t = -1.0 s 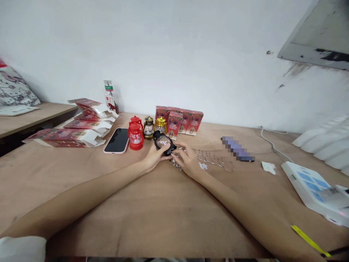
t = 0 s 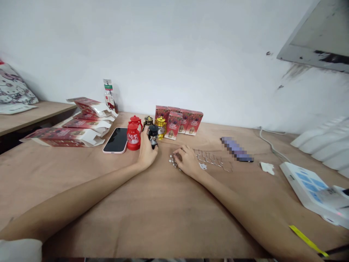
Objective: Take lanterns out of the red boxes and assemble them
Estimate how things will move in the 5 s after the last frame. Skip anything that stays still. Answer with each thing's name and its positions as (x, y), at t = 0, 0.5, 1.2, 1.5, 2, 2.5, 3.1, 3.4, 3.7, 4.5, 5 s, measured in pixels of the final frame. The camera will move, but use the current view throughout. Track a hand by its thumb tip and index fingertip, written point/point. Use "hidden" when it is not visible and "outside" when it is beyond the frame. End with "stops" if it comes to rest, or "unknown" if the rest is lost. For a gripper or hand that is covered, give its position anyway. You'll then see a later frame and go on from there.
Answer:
black mini lantern: (153, 137) (145, 136) stops
red lantern box: (173, 125) (173, 125) (173, 125) (175, 127) (195, 122) (162, 155) (161, 156) (158, 152) (156, 151) (147, 104) (103, 36)
bronze mini lantern: hidden hidden hidden hidden hidden hidden hidden hidden hidden (186, 112) (177, 126)
left hand: (155, 145)/(150, 126) (168, 159)/(171, 159) (164, 158)/(166, 155) (162, 158)/(165, 156) (163, 155)/(165, 147) (158, 160)/(156, 149) (154, 160)/(153, 151) (150, 155)/(151, 149) (146, 153)/(148, 147) (130, 103)/(121, 94) (130, 73)/(95, 23)
right hand: (175, 155)/(173, 155) (174, 155)/(173, 156) (180, 122)/(177, 111) (176, 122)/(179, 118) (203, 114)/(207, 110) (183, 151)/(178, 149) (187, 152)/(178, 152) (190, 153)/(182, 147) (182, 156)/(178, 163) (198, 115)/(193, 118) (185, 109)/(186, 113)

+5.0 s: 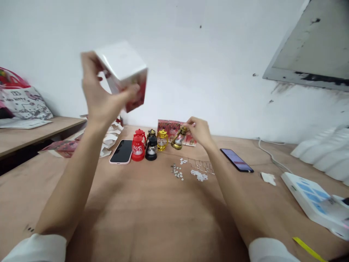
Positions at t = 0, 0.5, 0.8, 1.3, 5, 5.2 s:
red lantern box: (124, 75) (156, 130) (151, 126) (151, 123) (99, 125) (97, 127)
bronze mini lantern: (179, 138) (174, 145) (175, 146) (175, 146) (174, 146) (177, 146)
left hand: (142, 98)/(120, 68) (165, 139)/(172, 127) (164, 133)/(166, 120) (158, 130)/(168, 120) (109, 122)/(101, 111) (123, 110)/(119, 99)
right hand: (186, 123)/(186, 127) (179, 128)/(176, 130) (175, 125)/(174, 119) (170, 134)/(173, 123) (173, 148)/(170, 138) (179, 146)/(176, 142)

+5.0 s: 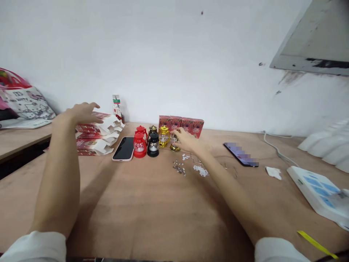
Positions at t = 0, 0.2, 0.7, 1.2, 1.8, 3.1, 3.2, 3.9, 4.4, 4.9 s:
bronze mini lantern: (175, 142) (178, 142) (172, 127) (176, 126) (178, 127) (179, 129) (180, 129) (177, 128) (164, 116) (164, 116)
left hand: (109, 119)/(100, 109) (122, 106)/(117, 95) (175, 140)/(171, 121) (174, 141)/(171, 122) (174, 140)/(173, 122) (184, 141)/(173, 125) (184, 141)/(173, 125) (176, 138)/(170, 123) (165, 128)/(155, 112) (165, 128)/(156, 112)
right hand: (174, 143)/(171, 134) (180, 141)/(177, 138) (181, 125)/(183, 124) (193, 111)/(193, 119) (197, 103)/(177, 121) (183, 114)/(186, 110) (182, 114)/(186, 110) (181, 115)/(187, 118) (195, 145)/(197, 136) (193, 147)/(194, 145)

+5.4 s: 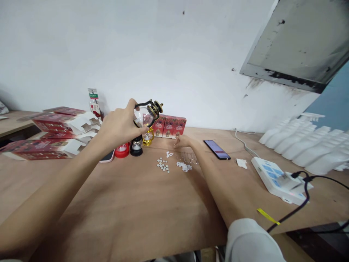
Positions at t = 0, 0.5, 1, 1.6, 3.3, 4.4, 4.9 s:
bronze mini lantern: (146, 114) (148, 123) (156, 136) (158, 127) (161, 150) (164, 155) (163, 156)
small white battery cover: hidden hidden hidden (157, 127) (161, 150) (165, 155) hidden
left hand: (147, 127)/(138, 110) (144, 135)/(140, 117) (151, 143)/(150, 125) (160, 135)/(158, 112) (158, 156)/(163, 143) (168, 162)/(168, 148) (162, 161)/(169, 149)
right hand: (175, 149)/(175, 147) (177, 142)/(176, 142) (163, 151)/(151, 128) (165, 133)/(159, 126) (172, 154)/(166, 154) (168, 163)/(162, 160) (167, 164)/(163, 162)

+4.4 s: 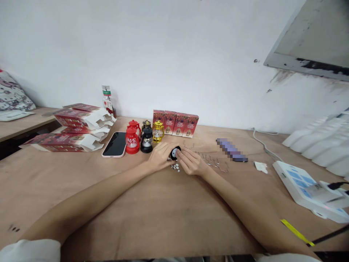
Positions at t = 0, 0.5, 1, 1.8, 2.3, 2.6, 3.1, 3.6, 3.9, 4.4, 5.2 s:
bronze mini lantern: (174, 153) (173, 153) (174, 154) (173, 154) (174, 151) (175, 150) (177, 146) (172, 151) (172, 153) (172, 154) (173, 156)
left hand: (179, 160)/(179, 145) (172, 159)/(179, 147) (173, 158)/(179, 148) (172, 161)/(178, 144) (174, 158)/(177, 144) (174, 158)/(179, 143) (175, 152)/(177, 142) (175, 157)/(176, 145) (176, 160)/(177, 149) (178, 162)/(178, 150) (178, 165)/(180, 152)
right hand: (179, 161)/(172, 157) (177, 162)/(173, 160) (176, 160)/(174, 161) (174, 159)/(171, 155) (177, 155)/(176, 154) (179, 155)/(177, 154) (182, 152)/(179, 145) (175, 159)/(172, 151) (174, 161)/(173, 150) (173, 163)/(173, 155) (174, 163)/(175, 157)

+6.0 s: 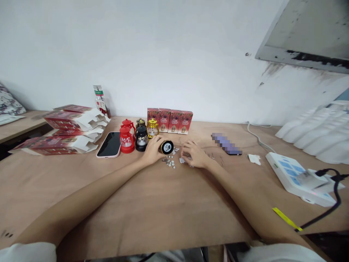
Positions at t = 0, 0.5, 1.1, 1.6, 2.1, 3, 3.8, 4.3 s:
left hand: (169, 153)/(170, 142) (165, 150)/(169, 140) (165, 152)/(170, 144) (167, 154)/(173, 146) stops
right hand: (182, 156)/(182, 158) (174, 160)/(165, 154) (170, 156)/(167, 154) (171, 156)/(167, 153) (169, 154)/(169, 156) stops

